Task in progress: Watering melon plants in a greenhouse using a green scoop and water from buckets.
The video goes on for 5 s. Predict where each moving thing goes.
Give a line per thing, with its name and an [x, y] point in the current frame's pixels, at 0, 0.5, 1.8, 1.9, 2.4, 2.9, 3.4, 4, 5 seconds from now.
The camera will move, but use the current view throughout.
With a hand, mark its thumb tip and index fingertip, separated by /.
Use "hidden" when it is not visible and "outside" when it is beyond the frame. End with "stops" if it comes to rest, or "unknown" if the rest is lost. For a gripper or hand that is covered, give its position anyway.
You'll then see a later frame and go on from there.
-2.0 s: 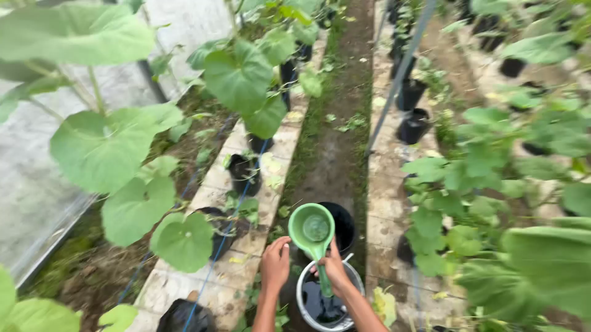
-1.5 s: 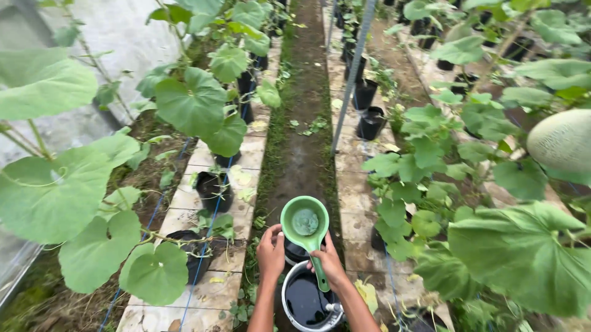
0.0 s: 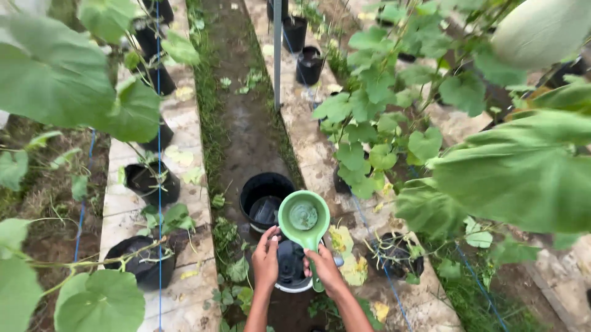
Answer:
green plastic scoop: [304, 219] [300, 243] [310, 256] [306, 258] [301, 255] [303, 256] [286, 246] [280, 238] outside
left hand: [273, 238]/[275, 227] [273, 255]/[278, 249] [296, 265]/[287, 256] [298, 266]/[289, 256] [301, 269]/[288, 256] [281, 264]/[275, 255] [262, 255]/[256, 245] [253, 251]/[243, 237] outside
right hand: [306, 250]/[305, 252] [296, 269]/[297, 271] [311, 279]/[315, 272] [310, 280]/[314, 275] [304, 267]/[308, 275] [304, 272]/[309, 279] [293, 269]/[296, 265] [298, 266]/[296, 261] outside

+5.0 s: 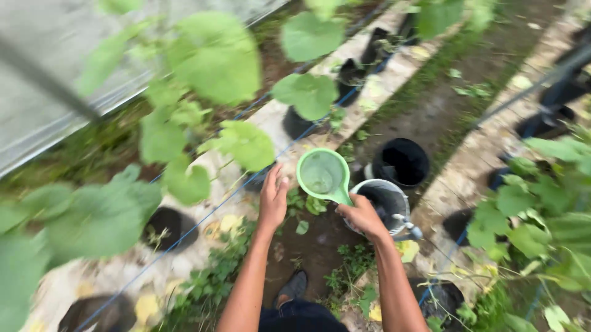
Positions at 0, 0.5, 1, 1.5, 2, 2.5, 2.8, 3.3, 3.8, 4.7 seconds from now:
green plastic scoop: [324, 175] [224, 214] [181, 241] [184, 242] [187, 234] [190, 207] [186, 203] [184, 209] [181, 206] [186, 212]
left hand: [285, 179]/[280, 164] [179, 232]/[172, 216] [122, 282]/[115, 265] [123, 289]/[117, 274] [122, 288]/[122, 273] [152, 248]/[153, 238] [161, 238]/[159, 229] [163, 233]/[163, 224] [160, 234]/[152, 225] [177, 227]/[171, 228]
right hand: [339, 209]/[336, 205] [248, 242]/[246, 238] [211, 266]/[210, 260] [213, 261]/[209, 253] [216, 246]/[212, 238] [215, 220]/[212, 215] [209, 216]/[209, 213] [206, 221]/[203, 218] [205, 212]/[202, 211] [209, 213]/[206, 212]

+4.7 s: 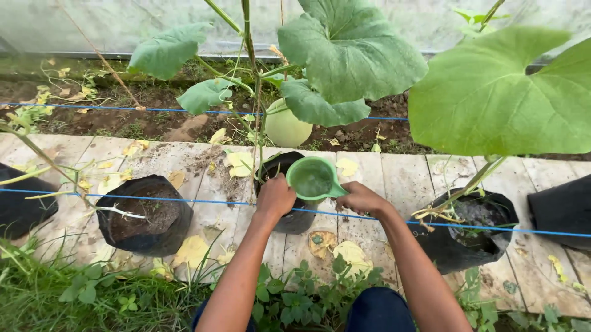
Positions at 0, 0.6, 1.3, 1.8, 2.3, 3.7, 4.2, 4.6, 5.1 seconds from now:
green plastic scoop: [314, 179] [314, 177] [305, 176] [303, 172] [299, 171] [340, 155] [370, 169] [443, 215] outside
left hand: [290, 187]/[282, 183] [292, 216]/[286, 218] [296, 217]/[292, 219] [293, 205]/[290, 203] [293, 204]/[291, 203] [324, 164]/[325, 162] [347, 171]/[348, 174] [399, 210]/[389, 214] outside
right hand: [338, 205]/[335, 202] [333, 190]/[333, 195] [323, 194]/[328, 186] [323, 190]/[325, 179] [322, 191]/[320, 179] [353, 164]/[364, 181] [391, 177]/[393, 178] [463, 255]/[466, 304] outside

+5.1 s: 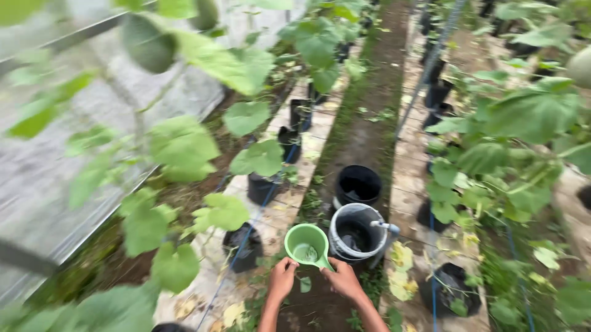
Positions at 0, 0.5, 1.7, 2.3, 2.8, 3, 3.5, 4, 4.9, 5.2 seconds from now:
green plastic scoop: [307, 246] [360, 224] [364, 196] [366, 189] [379, 191] [385, 195] [371, 206] [363, 222] [362, 244] [357, 247]
left hand: [294, 262]/[296, 265] [337, 234]/[339, 235] [347, 207]/[346, 212] [347, 198]/[349, 204] [347, 194]/[352, 198] [349, 191]/[352, 196] [346, 198]/[349, 201] [348, 216]/[348, 216] [347, 229]/[345, 218] [347, 229]/[344, 219]
right hand: [322, 269]/[322, 258] [371, 249]/[373, 240] [367, 223]/[374, 217] [367, 213]/[379, 209] [377, 215]/[391, 215] [380, 217]/[392, 219] [365, 224]/[375, 223] [356, 236]/[364, 238] [354, 262]/[362, 258] [350, 263]/[356, 262]

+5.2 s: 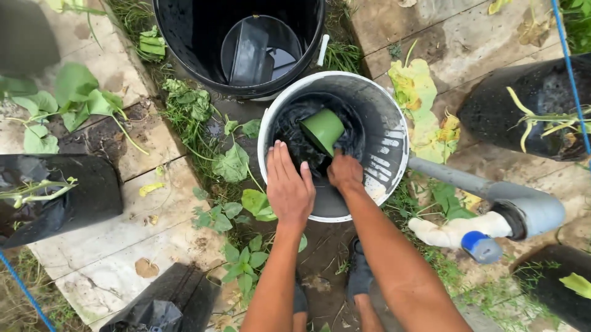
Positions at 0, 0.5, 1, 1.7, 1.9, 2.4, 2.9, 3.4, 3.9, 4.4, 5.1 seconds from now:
green plastic scoop: [322, 130] [312, 130] [325, 137] [349, 163] [395, 191] outside outside outside outside outside outside
left hand: [304, 162]/[281, 142] [305, 165]/[283, 145] [283, 170]/[268, 147] [243, 261]/[222, 172] outside/[231, 231] unknown
right hand: [332, 167]/[338, 155] [318, 158]/[326, 154] [335, 179]/[343, 168] [369, 249]/[371, 223] [409, 296]/[403, 246] outside outside outside outside outside outside

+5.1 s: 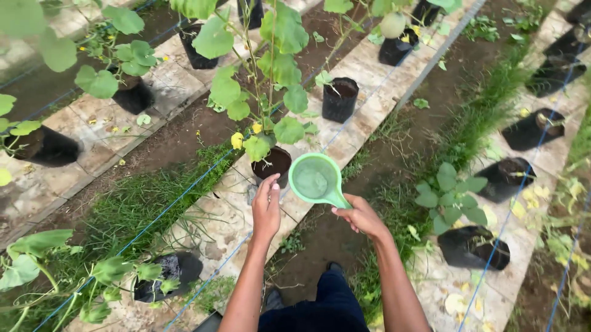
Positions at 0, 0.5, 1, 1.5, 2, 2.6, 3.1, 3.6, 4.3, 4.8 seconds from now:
green plastic scoop: [316, 180] [319, 169] [324, 157] [317, 156] [307, 152] [306, 160] [316, 164] [299, 168] [290, 165] [285, 160]
left hand: [275, 186]/[277, 175] [288, 175]/[288, 166] [293, 174]/[292, 165] [290, 172]/[289, 164] [287, 169]/[286, 163] [287, 183]/[276, 174] [309, 195]/[302, 189] [295, 203]/[288, 196] [287, 194]/[283, 196] [288, 193]/[280, 189]
right hand: [333, 211]/[333, 206] [344, 200]/[336, 185] [345, 190]/[338, 177] [341, 184]/[332, 170] [333, 176]/[324, 166] [333, 178]/[325, 173] [339, 175]/[339, 178] [316, 179]/[315, 176] [306, 177]/[305, 169] [309, 176]/[300, 166]

